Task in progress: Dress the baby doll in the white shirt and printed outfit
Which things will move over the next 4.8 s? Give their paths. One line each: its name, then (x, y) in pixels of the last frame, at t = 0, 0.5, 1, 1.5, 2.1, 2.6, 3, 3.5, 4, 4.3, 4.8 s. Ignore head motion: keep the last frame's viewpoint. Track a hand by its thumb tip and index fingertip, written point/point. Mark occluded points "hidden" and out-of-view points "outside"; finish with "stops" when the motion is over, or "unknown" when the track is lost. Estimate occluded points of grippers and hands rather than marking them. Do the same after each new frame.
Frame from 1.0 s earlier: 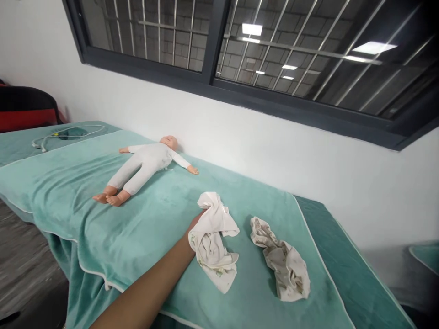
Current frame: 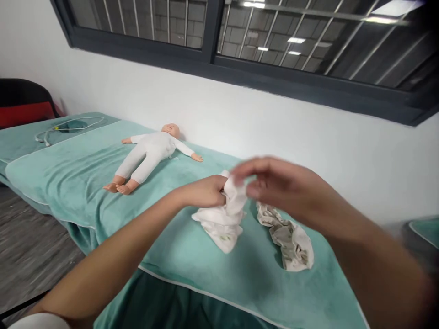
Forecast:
white baby shirt: (223, 218) (205, 191) (221, 173) (217, 187) (219, 206) (228, 191) (219, 195) (216, 210) stops
printed baby pants: (289, 239) (289, 239) (289, 239) (289, 239) (289, 239) (289, 239) (289, 239) (289, 239) (317, 256) (320, 246) (320, 246)
left hand: (225, 201)/(232, 203) (206, 164)/(209, 166) (186, 152)/(193, 147) (192, 163)/(200, 161) (218, 178)/(221, 184) (199, 157)/(201, 155) (190, 161)/(190, 159) (194, 183)/(197, 175) (209, 194)/(210, 189) (209, 187)/(208, 185) (213, 185)/(211, 175)

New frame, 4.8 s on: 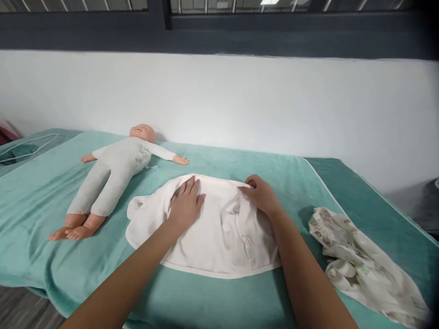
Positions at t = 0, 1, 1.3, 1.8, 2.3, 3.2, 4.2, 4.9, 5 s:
white baby shirt: (213, 225) (222, 208) (224, 199) (225, 199) (222, 201) (226, 198) (227, 192) (223, 192) (223, 193)
left hand: (203, 194)/(199, 180) (209, 179)/(204, 166) (210, 179)/(205, 167) (210, 175)/(205, 166) (207, 174)/(201, 165) (211, 172)/(205, 164) (224, 184)/(226, 183) (227, 216)/(221, 226) (225, 214)/(219, 225)
right hand: (242, 186)/(246, 184) (271, 190)/(276, 201) (276, 181)/(276, 184) (249, 189)/(245, 186) (231, 218)/(240, 228) (269, 175)/(272, 179) (244, 188)/(240, 187) (245, 208)/(248, 215) (248, 212)/(254, 224)

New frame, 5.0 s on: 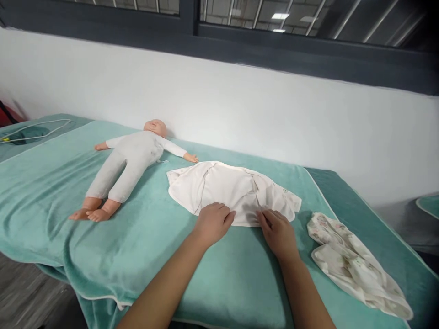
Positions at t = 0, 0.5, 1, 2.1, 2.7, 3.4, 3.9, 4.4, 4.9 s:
baby doll: (138, 152) (138, 152) (138, 152) (138, 152) (138, 152) (138, 152) (138, 152) (138, 152) (167, 151)
white baby shirt: (232, 192) (237, 197) (234, 197) (237, 196) (237, 197) (243, 200) (199, 191) stops
left hand: (234, 211)/(227, 220) (226, 205)/(220, 215) (223, 204)/(218, 212) (222, 203)/(215, 192) (216, 205)/(224, 198) (213, 199)/(218, 194) (203, 204)/(212, 202) (120, 154)/(119, 155) (151, 150)/(161, 159)
right hand: (255, 211)/(259, 222) (260, 211)/(264, 225) (230, 185)/(240, 178) (222, 179)/(225, 172) (194, 177)/(202, 170) unknown

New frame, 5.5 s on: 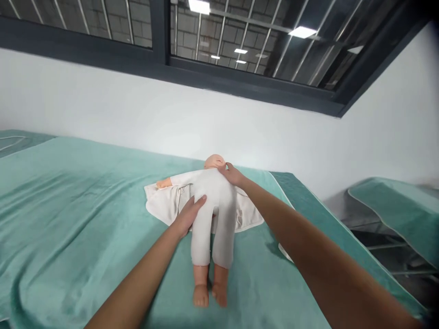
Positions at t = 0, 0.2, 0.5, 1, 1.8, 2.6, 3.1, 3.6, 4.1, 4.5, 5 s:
baby doll: (215, 191) (215, 191) (217, 192) (229, 192) (229, 193) (223, 191) (212, 191) stops
white baby shirt: (180, 203) (180, 203) (180, 203) (191, 206) (190, 206) (188, 203) (188, 186) (199, 185) (197, 196) stops
left hand: (206, 193)/(208, 194) (200, 192)/(204, 195) (195, 190)/(200, 194) (179, 182)/(178, 184) (182, 182)/(182, 182) (191, 184)/(192, 183) (208, 165)/(206, 165) (226, 191)/(228, 189) (183, 220)/(185, 208) (181, 224)/(185, 224) (182, 217)/(186, 226)
right hand: (219, 166)/(224, 165) (213, 161)/(218, 158) (178, 182)/(180, 174) (188, 177)/(194, 174) (193, 178)/(192, 171) (240, 186)/(239, 177) (227, 194)/(225, 180) (226, 195)/(224, 181) (227, 195)/(225, 182) (226, 194)/(225, 183) (213, 177)/(215, 170)

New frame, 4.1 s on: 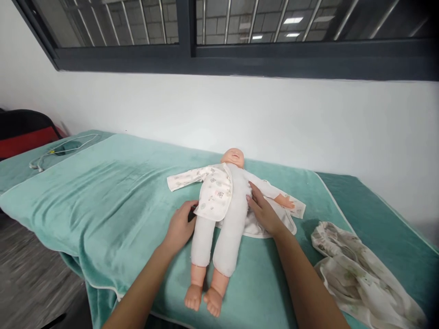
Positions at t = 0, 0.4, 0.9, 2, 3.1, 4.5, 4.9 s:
white baby shirt: (214, 192) (214, 192) (214, 192) (216, 195) (215, 193) (260, 214) (259, 213)
left hand: (197, 214)/(201, 203) (194, 218)/(197, 219) (193, 211)/(197, 220) (169, 180)/(173, 170) (171, 184)/(179, 175) (258, 188)/(263, 182) (251, 177)/(258, 174)
right hand: (247, 195)/(248, 181) (247, 194)/(248, 182) (232, 174)/(235, 167) (235, 170)/(229, 167) (295, 190)/(295, 190) (315, 183)/(298, 178) (280, 191)/(281, 193)

